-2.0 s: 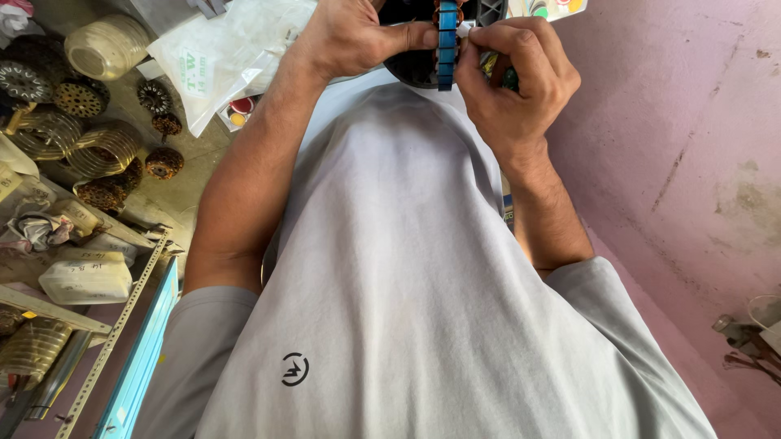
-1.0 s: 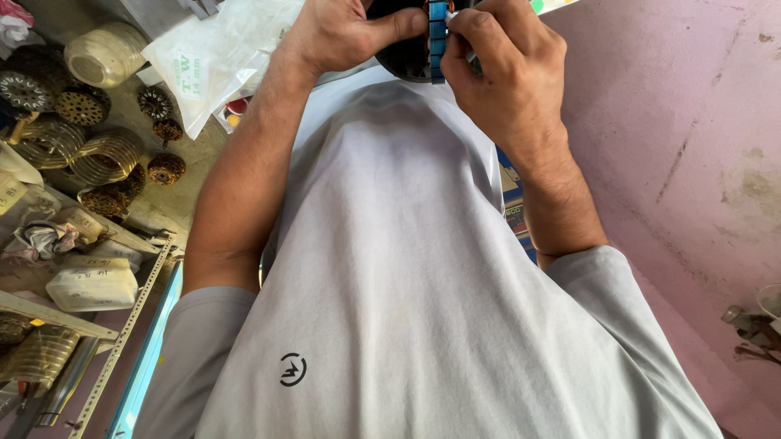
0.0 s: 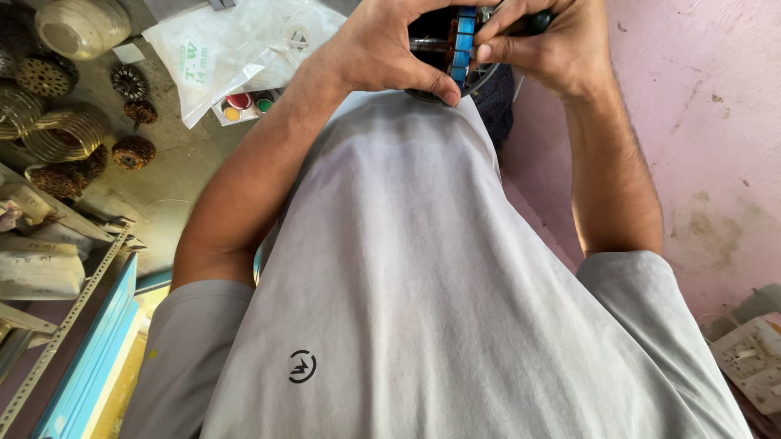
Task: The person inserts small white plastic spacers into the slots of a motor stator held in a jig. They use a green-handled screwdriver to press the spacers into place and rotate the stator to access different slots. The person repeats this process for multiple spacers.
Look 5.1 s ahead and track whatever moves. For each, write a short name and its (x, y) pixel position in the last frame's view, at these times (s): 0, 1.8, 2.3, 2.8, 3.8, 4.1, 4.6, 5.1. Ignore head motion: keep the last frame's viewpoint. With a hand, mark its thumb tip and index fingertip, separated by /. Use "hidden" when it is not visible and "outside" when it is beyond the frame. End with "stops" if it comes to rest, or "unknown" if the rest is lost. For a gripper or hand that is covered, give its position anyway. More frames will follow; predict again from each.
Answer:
blue-edged motor stator with shaft: (463, 46) hidden hidden (462, 50) (455, 53) (451, 44) outside outside
green-handled screwdriver: (532, 23) (553, 102) (559, 93) (554, 66) (542, 1) (544, 44) (615, 3) (600, 0)
right hand: (474, 53)/(486, 38) (527, 75)/(596, 113) (530, 70)/(576, 108) unknown

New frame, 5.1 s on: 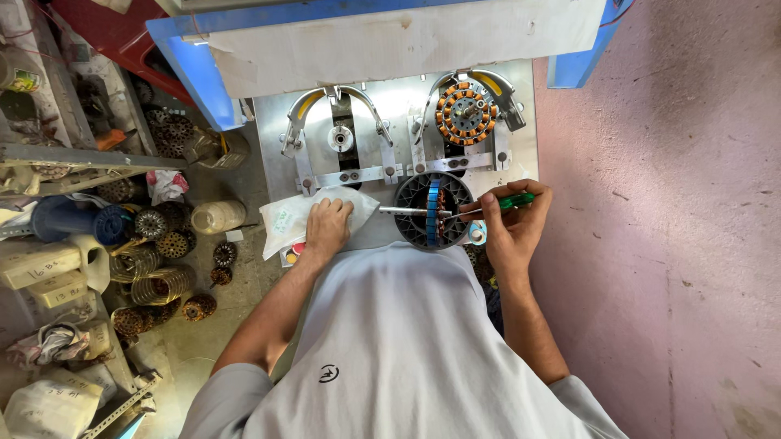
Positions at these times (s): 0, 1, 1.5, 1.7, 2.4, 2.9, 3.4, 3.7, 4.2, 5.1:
green-handled screwdriver: (505, 204) (516, 207) (521, 194) (510, 177) (496, 138) (487, 200) (479, 213) hidden hidden (460, 247)
small white plastic spacer: hidden hidden hidden hidden hidden (447, 190) (447, 205) (440, 213) (438, 217) (434, 225)
left hand: (349, 217)/(351, 211) (349, 217)/(350, 215) (352, 218)/(353, 218) (356, 217)/(356, 215) (363, 195)/(356, 189) (439, 195)/(436, 190) (445, 208)/(439, 201) (435, 215)/(432, 211) (421, 222)/(421, 217) (427, 227)/(428, 220)
right hand: (488, 195)/(511, 188) (501, 196)/(520, 189) (509, 182)/(505, 168) (489, 167)/(494, 150) (465, 137)/(492, 112) (458, 197)/(462, 187) (457, 205)/(460, 198) (448, 213)/(449, 205) (436, 221)/(437, 215) (441, 230)/(445, 226)

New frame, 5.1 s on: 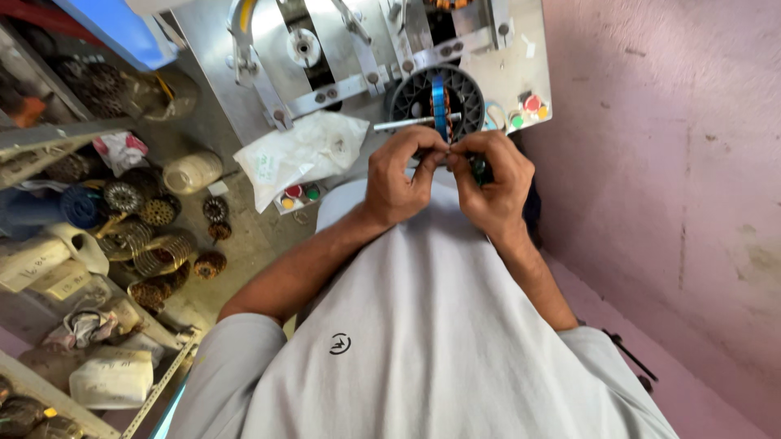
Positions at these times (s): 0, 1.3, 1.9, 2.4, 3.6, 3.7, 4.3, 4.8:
blue-edged motor stator with shaft: (441, 112) (440, 131) (434, 126) (422, 125) (453, 128) (456, 128) (457, 137) (454, 132)
green-handled screwdriver: (482, 169) (471, 146) (489, 116) (475, 110) (513, 146) (499, 153) (501, 157) (516, 125)
small white plastic spacer: (448, 150) (450, 130) hidden hidden hidden hidden hidden hidden
left hand: (440, 153)/(440, 145) (438, 128)/(446, 103) (441, 170)/(444, 99) (433, 173)/(437, 99) (445, 130)/(445, 116) (443, 122)/(448, 119) (444, 129)/(439, 133) (441, 127)/(446, 118)
right hand: (456, 154)/(462, 149) (458, 137)/(456, 131) (452, 131)/(457, 124) (439, 131)/(453, 120) (485, 139)/(542, 140) (479, 141)/(523, 147) (485, 140)/(517, 160) (484, 118)/(519, 109)

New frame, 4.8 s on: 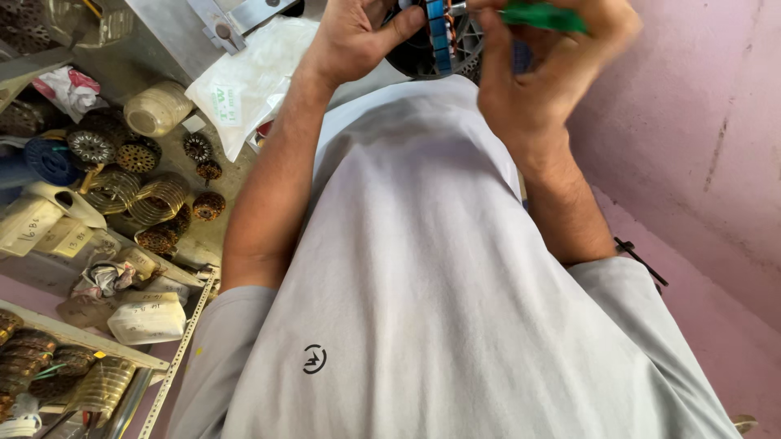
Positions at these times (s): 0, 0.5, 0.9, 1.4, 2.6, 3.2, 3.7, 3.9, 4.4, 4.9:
blue-edged motor stator with shaft: (439, 30) (429, 40) (414, 33) (386, 23) (386, 23) (386, 23) (386, 23) (386, 23) (386, 23) (401, 36)
green-handled screwdriver: (532, 16) outside (474, 35) outside (429, 79) (437, 90) (471, 102) (479, 113) (467, 114) (476, 74)
small white plastic spacer: hidden hidden hidden hidden (353, 72) (393, 82) (418, 77) (419, 82) (413, 86) (426, 32)
left hand: (423, 20)/(429, 4) (427, 28)/outside (416, 22)/outside (291, 64)/(290, 60) (347, 83)/(340, 68) (382, 87)/(378, 82) (410, 85)/(406, 74) (412, 93)/(409, 77) (411, 84)/(403, 74) (387, 31)/outside
right hand: (482, 6)/outside outside (451, 20)/(496, 19) outside/(568, 436) (364, 84)/(363, 62) (407, 81)/(409, 72) (427, 73)/(434, 62) (428, 82)/(436, 73) (418, 76)/(428, 74) (433, 36)/(440, 36)

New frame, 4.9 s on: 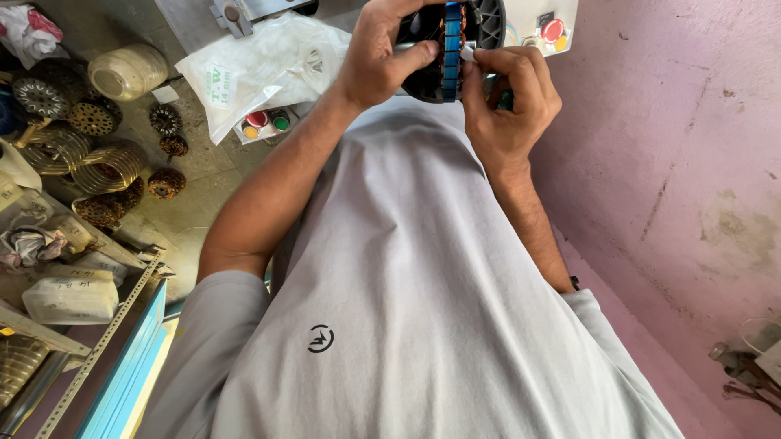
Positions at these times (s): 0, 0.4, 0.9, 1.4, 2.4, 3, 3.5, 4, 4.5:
blue-edged motor stator with shaft: (453, 51) (452, 52) (452, 58) (446, 52) (420, 37) (428, 46) (437, 87) (444, 62) (449, 57)
green-handled screwdriver: (505, 99) (496, 100) (508, 57) (520, 32) (505, 26) (495, 59) (563, 26) (542, 46) (543, 55)
left hand: (430, 46)/outside (442, 42)/(467, 8) (449, 42)/(464, 17) (449, 105)/(471, 8) (435, 101)/outside (434, 108)/(455, 7) (426, 99)/(455, 35) (427, 64)/(458, 15) (430, 56)/(463, 15)
right hand: (472, 59)/(481, 59) (469, 59)/(475, 58) (471, 56)/(472, 47) (467, 48)/(475, 37) (457, 38)/(468, 24) (452, 57)/(460, 48) (541, 37)/outside (513, 48)/(586, 10) (511, 47)/(577, 33)

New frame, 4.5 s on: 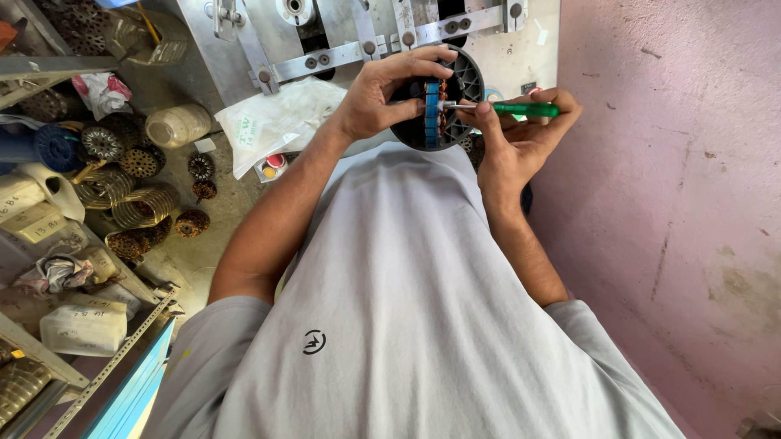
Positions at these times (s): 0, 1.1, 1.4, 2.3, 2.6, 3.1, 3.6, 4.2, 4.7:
blue-edged motor stator with shaft: (433, 107) (433, 103) (429, 100) (440, 99) (436, 102) (440, 109) (429, 105) (448, 94) (459, 87)
green-handled screwdriver: (512, 109) (464, 81) (460, 79) (475, 104) (469, 101) (477, 101) (466, 103) outside outside
left hand: (421, 109)/(446, 77) (428, 143)/(449, 72) (426, 144)/(445, 66) (437, 140)/(449, 63) (437, 157)/(454, 58) (440, 165)/(458, 56) (445, 156)/(453, 51) (465, 140)/(475, 40) (475, 132)/(487, 35)
right hand: (486, 102)/(538, 92) (446, 108)/(452, 95) (445, 106)/(452, 96) (457, 110)/(460, 103) (450, 107)/(455, 101) (450, 106)/(465, 104) (450, 97)/(454, 89) outside outside

